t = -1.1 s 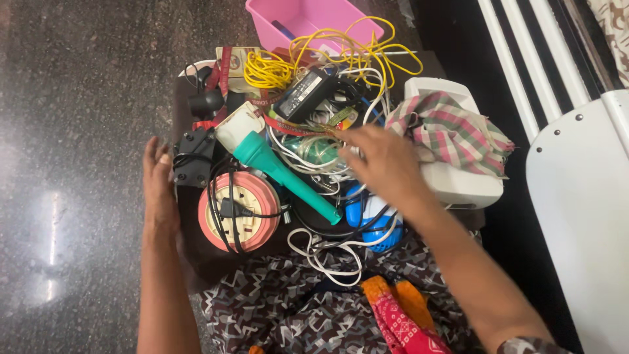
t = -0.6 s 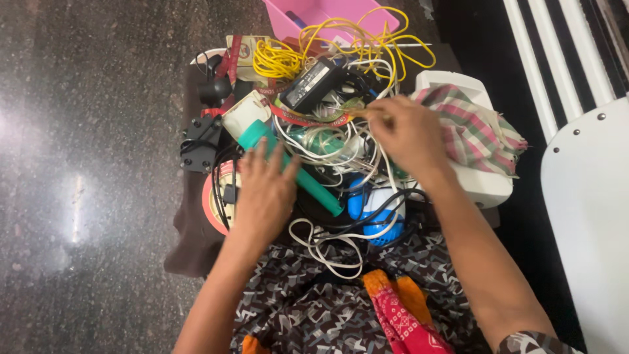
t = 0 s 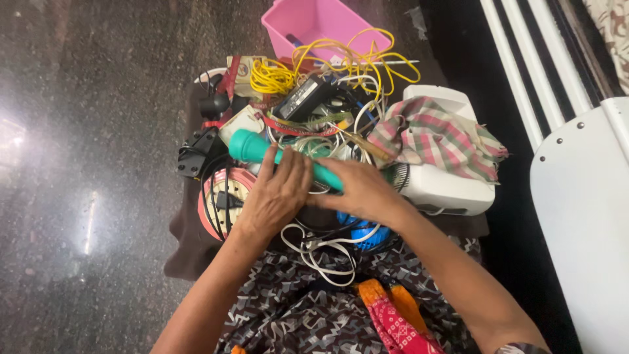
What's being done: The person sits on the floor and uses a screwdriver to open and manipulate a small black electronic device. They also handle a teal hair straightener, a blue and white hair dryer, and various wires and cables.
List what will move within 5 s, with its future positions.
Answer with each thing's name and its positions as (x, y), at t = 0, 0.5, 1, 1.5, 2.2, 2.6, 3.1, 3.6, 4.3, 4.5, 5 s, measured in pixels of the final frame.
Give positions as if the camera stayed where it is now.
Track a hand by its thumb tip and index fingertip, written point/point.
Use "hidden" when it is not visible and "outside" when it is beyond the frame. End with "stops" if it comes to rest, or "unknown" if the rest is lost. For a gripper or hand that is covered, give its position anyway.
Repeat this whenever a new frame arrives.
teal flashlight: (280, 157) (311, 148) (308, 132) (315, 159) (247, 144) (228, 131) (239, 141) (250, 141) stops
blue and white hair dryer: (366, 226) (366, 226) (366, 226) (366, 226) (366, 226) (366, 226) (366, 226) (366, 226) (356, 201) (363, 214) (356, 214)
coiled black cable: (329, 232) (329, 232) (329, 232) (329, 232) (329, 232) (329, 232) (329, 232) (329, 232) (382, 195) (337, 157) (307, 128)
wooden-handled tool: (366, 146) (366, 146) (366, 146) (366, 146) (366, 146) (366, 146) (346, 133) (429, 195) (417, 186) (414, 184) hidden
left hand: (305, 183)/(305, 153) (270, 91)/(279, 96) (259, 92)/(264, 96) (258, 112)/(262, 120) (214, 117)/(221, 112) (223, 123)/(205, 106) (323, 174)/(315, 145) (352, 243)/(363, 219) (356, 241)/(346, 201) (317, 191)/(299, 164) (277, 138)/(266, 124)
right hand: (316, 193)/(321, 158) (339, 178)/(343, 162) (340, 163)/(348, 139) (300, 164)/(301, 137) (245, 170)/(256, 153) (227, 172)/(244, 135) (346, 141)/(347, 118) (418, 175)/(406, 162) (405, 149)/(397, 137) (405, 169)/(397, 159) (369, 238)/(351, 217)

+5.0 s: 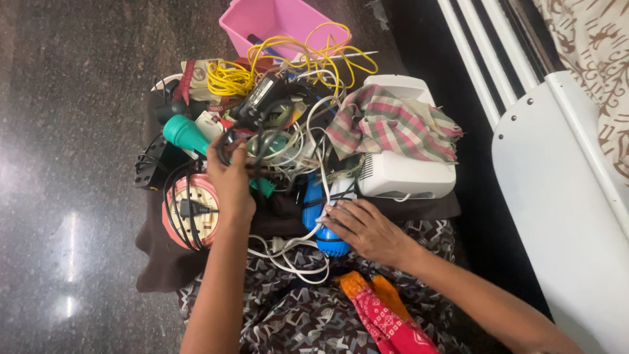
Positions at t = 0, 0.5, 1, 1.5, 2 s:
blue and white hair dryer: (329, 214) (374, 201) (334, 111) (315, 118) (339, 96)
coiled black cable: (265, 133) (281, 140) (247, 137) stops
left hand: (242, 145)/(230, 131) (252, 159)/(245, 149) (280, 157)/(263, 126) (293, 169)/(287, 141) (285, 176)/(270, 165)
right hand: (346, 236)/(324, 218) (378, 235)/(388, 171) (367, 78)/(336, 81) (338, 85)/(315, 94) (380, 66)/(350, 64)

